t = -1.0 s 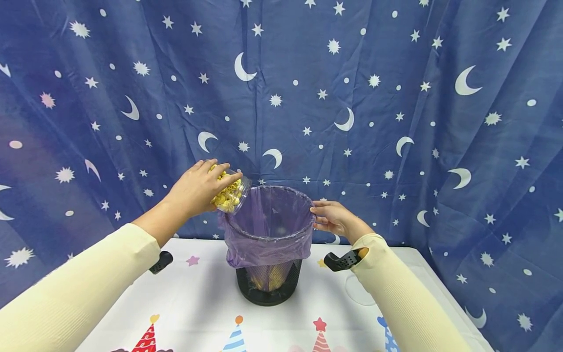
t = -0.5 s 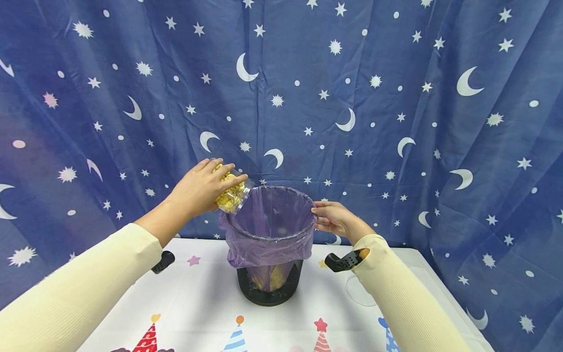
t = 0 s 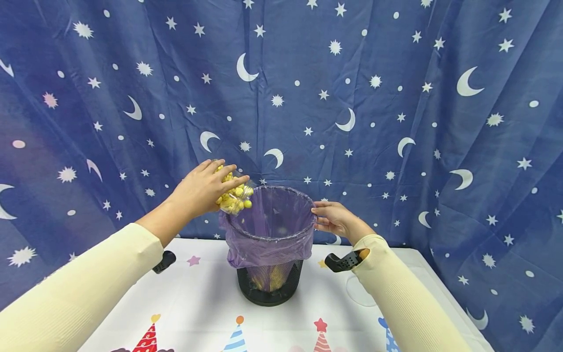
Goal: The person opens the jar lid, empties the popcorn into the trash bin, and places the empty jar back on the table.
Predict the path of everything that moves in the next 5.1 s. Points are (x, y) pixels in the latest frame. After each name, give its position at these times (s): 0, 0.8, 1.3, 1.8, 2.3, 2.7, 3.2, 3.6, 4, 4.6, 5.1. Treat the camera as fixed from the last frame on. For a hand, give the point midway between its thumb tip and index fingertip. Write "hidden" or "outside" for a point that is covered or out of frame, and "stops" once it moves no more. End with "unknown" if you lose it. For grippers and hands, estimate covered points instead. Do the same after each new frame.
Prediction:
clear plastic jar: (230, 191) (228, 190) (231, 186) (231, 185) (232, 186) (232, 186) (232, 186) (235, 187) (232, 185) (218, 189) (208, 204)
left hand: (233, 194) (232, 193) (234, 189) (234, 185) (234, 187) (233, 188) (233, 188) (233, 188) (233, 189) (216, 191) (204, 197)

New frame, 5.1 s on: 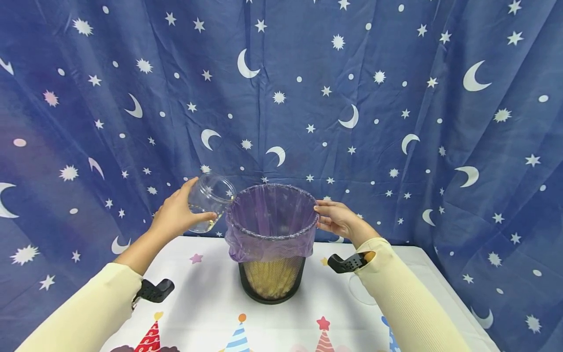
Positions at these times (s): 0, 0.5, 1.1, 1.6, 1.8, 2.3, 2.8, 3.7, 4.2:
clear plastic jar: (209, 202) (206, 222) (233, 281) (272, 323) (282, 328) (294, 333) stops
left hand: (205, 195) (197, 218) (225, 278) (262, 324) (271, 330) (282, 333) (285, 335) stops
right hand: (314, 205) (314, 204) (314, 205) (314, 205) (314, 205) (314, 205) (313, 205) (323, 227) (315, 278)

